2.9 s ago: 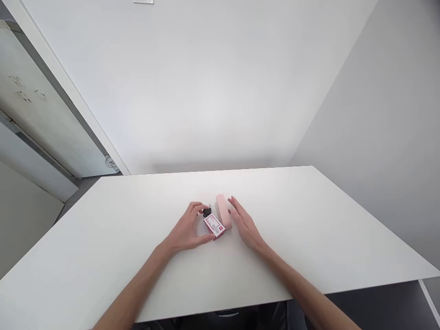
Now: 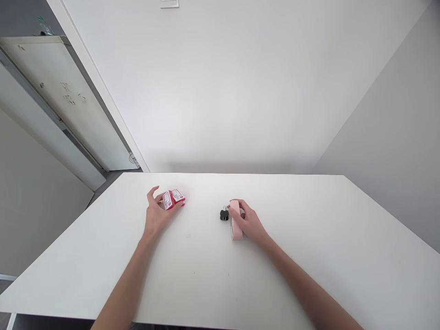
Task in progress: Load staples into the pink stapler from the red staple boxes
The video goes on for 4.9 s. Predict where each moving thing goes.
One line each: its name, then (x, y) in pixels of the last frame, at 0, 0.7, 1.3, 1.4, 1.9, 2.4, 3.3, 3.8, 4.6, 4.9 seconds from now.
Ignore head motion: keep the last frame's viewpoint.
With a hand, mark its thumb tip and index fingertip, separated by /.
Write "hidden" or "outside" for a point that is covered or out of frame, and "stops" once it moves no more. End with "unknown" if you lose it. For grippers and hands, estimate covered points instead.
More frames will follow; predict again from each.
pink stapler: (236, 220) (236, 221) (236, 221) (236, 222) (232, 222) (231, 225) (225, 220) (221, 222) (221, 228) (221, 232)
red and white staple box: (168, 200) (141, 214) (139, 217) stops
red and white staple box: (177, 196) (151, 209) (153, 210) (150, 212) stops
red and white staple box: (181, 201) (160, 212) stops
black binder clip: (224, 215) (224, 215) (224, 215) (224, 215) (219, 218) (202, 214) (168, 207) stops
left hand: (182, 203)/(160, 187) (154, 218)/(136, 201) (155, 219)/(135, 203) (157, 216)/(138, 200) (220, 227)/(228, 212) (185, 206)/(178, 193) (219, 224)/(215, 225) (223, 231)/(218, 230) (221, 233)/(222, 233) (218, 234)/(223, 237)
right hand: (232, 209)/(230, 206) (232, 211)/(231, 208) (232, 211)/(230, 208) (231, 211)/(229, 207) (229, 211)/(226, 207) (224, 230)/(225, 208) (226, 223)/(222, 219) (224, 225)/(217, 218) (224, 228)/(216, 223) (225, 231)/(216, 226)

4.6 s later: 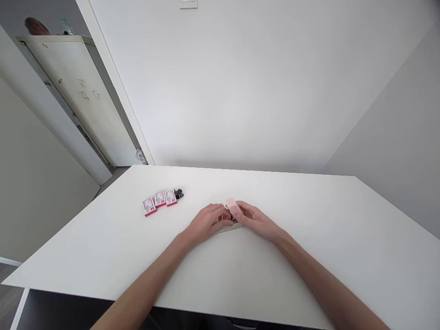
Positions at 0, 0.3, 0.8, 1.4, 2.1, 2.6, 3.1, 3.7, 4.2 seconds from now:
pink stapler: (232, 215) (233, 219) (235, 220) (236, 222) (235, 222) (237, 220) (239, 215) (233, 211) (213, 202)
small silver staple strip: hidden hidden hidden hidden (227, 209) (204, 203) (188, 199) (173, 216) (173, 216)
left hand: (231, 221)/(232, 222) (229, 222)/(234, 225) (230, 216)/(229, 222) (233, 224)/(234, 227) (226, 209)/(225, 212) (193, 194)/(195, 195) (190, 198)/(192, 200) (214, 206)/(220, 195) (212, 200)/(210, 196)
right hand: (237, 214)/(227, 210) (238, 217)/(227, 213) (240, 214)/(228, 213) (242, 216)/(231, 216) (242, 213)/(229, 211) (243, 210)/(232, 210) (242, 210)/(235, 208) (236, 213)/(229, 203) (234, 215)/(233, 197)

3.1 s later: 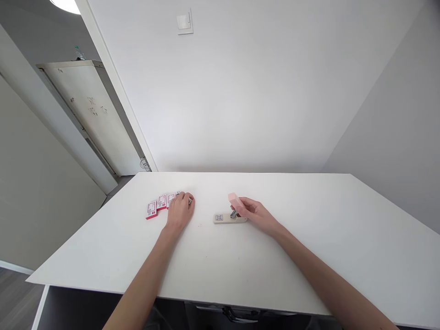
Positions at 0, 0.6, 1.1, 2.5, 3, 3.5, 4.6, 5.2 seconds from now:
pink stapler: (234, 211) (230, 209) (212, 201) (188, 194) (194, 196) stops
red and white staple box: (152, 210) (152, 210) (152, 210) (152, 210) (152, 210) (150, 211) (218, 230) (231, 212)
small silver staple strip: (190, 201) (178, 212) stops
left hand: (191, 200)/(193, 202) (212, 205)/(217, 194) (211, 200)/(209, 196) (201, 206)/(204, 202) (184, 203)/(188, 201) (183, 212)/(180, 204) (231, 250)/(223, 212) (236, 227)/(228, 202)
right hand: (237, 207)/(232, 207) (232, 210)/(226, 202) (232, 214)/(230, 197) (247, 211)/(241, 215) (246, 213)/(239, 216) (246, 213)/(239, 217) (228, 224)/(222, 222) (236, 205)/(229, 208)

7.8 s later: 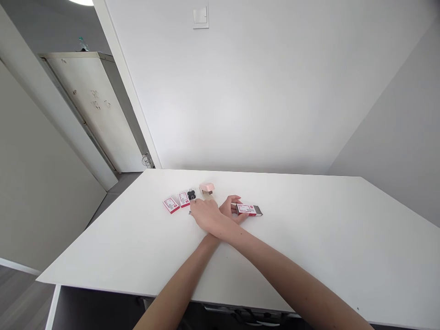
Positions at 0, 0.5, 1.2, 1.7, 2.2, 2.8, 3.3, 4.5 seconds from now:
red and white staple box: (247, 210) (246, 207) (250, 207) (252, 208) (254, 210) (253, 209) (253, 210) (174, 214)
small silver staple strip: (190, 213) (255, 198) (258, 203) hidden hidden hidden hidden hidden
left hand: (247, 216)/(239, 199) (245, 211)/(241, 199) (249, 212)/(245, 201) (250, 213)/(247, 201) (252, 216)/(249, 204) (252, 214)/(250, 204) (252, 214)/(248, 202) (198, 223)/(192, 225)
right hand: (184, 218)/(186, 213) (260, 199)/(255, 199) (263, 205)/(261, 206) (264, 203)/(260, 205) (263, 205)/(259, 207) (263, 204)/(258, 206) (261, 207)/(257, 209) (264, 209)/(259, 210)

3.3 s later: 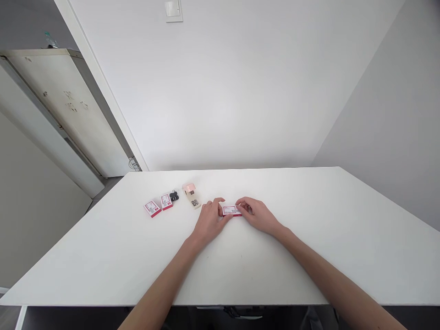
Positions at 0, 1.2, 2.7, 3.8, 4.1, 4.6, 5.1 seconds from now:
red and white staple box: (232, 211) (147, 222) stops
left hand: (231, 215)/(227, 202) (173, 229)/(167, 232) (213, 210)/(216, 203) (226, 210)/(219, 215) stops

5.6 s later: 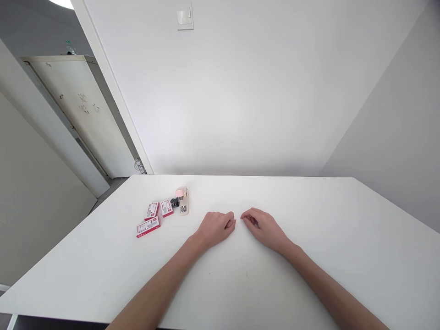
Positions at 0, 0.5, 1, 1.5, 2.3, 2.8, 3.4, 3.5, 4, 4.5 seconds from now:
pink stapler: (182, 199) (182, 199) (182, 199) (182, 199) (182, 199) (182, 199) (231, 204) (235, 206) (238, 214) (240, 219)
left hand: (232, 221)/(224, 226) (232, 221)/(224, 225) (229, 227)/(222, 232) (193, 231)/(190, 236) (162, 224)/(159, 210) (187, 221)/(190, 212) (229, 228)/(233, 226) (231, 229)/(234, 230) (231, 226)/(230, 231) (230, 221)/(233, 220)
right hand: (247, 219)/(243, 223) (247, 219)/(243, 224) (246, 219)/(243, 224) (247, 219)/(244, 224) (247, 220)/(244, 224) (247, 219)/(243, 223) (251, 208)/(249, 201) (250, 209)/(251, 196) (243, 219)/(239, 204) (241, 223)/(240, 221)

